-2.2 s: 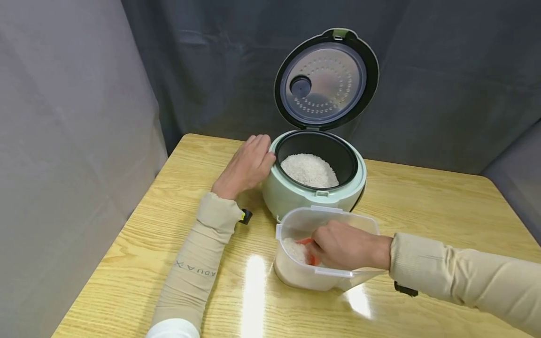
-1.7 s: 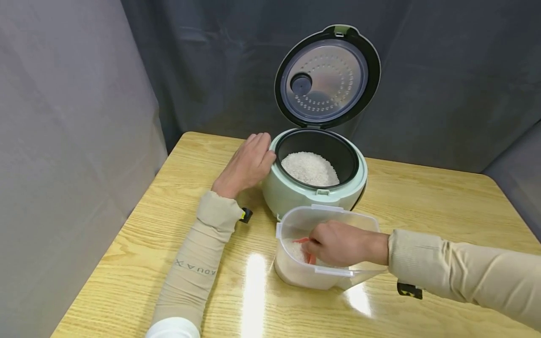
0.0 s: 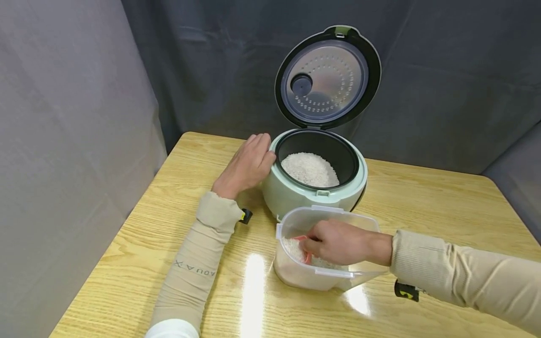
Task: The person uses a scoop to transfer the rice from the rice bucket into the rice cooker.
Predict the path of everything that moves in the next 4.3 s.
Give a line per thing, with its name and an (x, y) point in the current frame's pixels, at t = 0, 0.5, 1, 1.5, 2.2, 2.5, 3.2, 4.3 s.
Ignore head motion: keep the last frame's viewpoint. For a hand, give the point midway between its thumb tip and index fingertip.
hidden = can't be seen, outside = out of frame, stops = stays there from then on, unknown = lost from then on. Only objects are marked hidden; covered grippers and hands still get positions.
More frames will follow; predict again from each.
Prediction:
red plastic rice scoop: (301, 248) (303, 246) (306, 243) (310, 238) (316, 236) (325, 233) (345, 202) (356, 156)
right hand: (313, 250) (315, 247) (330, 242) (333, 239) (349, 241) (357, 240) (375, 212) (378, 162)

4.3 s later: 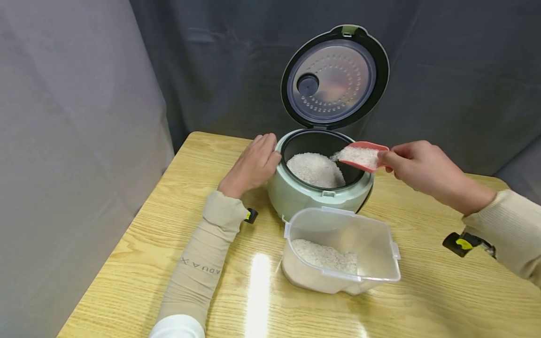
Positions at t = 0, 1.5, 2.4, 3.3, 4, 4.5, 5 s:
red plastic rice scoop: (363, 157) (368, 154) (362, 191) (339, 244) (322, 249) (328, 251) (338, 262)
right hand: (385, 163) (393, 166) (397, 204) (370, 252) (346, 251) (344, 251) (352, 257)

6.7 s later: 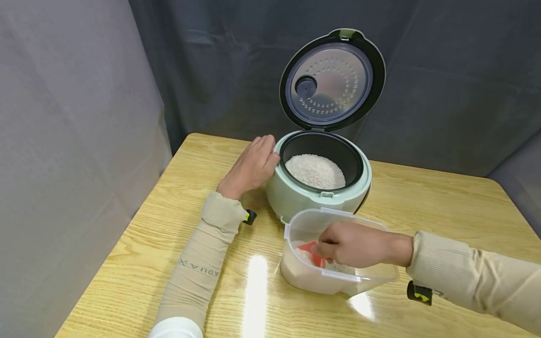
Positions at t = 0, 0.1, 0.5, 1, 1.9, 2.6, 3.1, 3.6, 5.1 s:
red plastic rice scoop: (313, 253) (313, 252) (314, 247) (321, 242) (348, 221) (350, 169) (340, 161) (339, 161) (395, 180)
right hand: (330, 254) (331, 252) (334, 246) (349, 244) (380, 228) (374, 183) (360, 173) (359, 176) (413, 197)

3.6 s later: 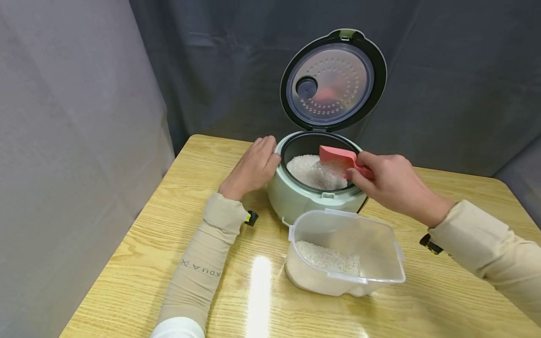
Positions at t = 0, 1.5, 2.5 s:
red plastic rice scoop: (340, 161) (398, 181) (378, 207)
right hand: (361, 177) (416, 198) (399, 226)

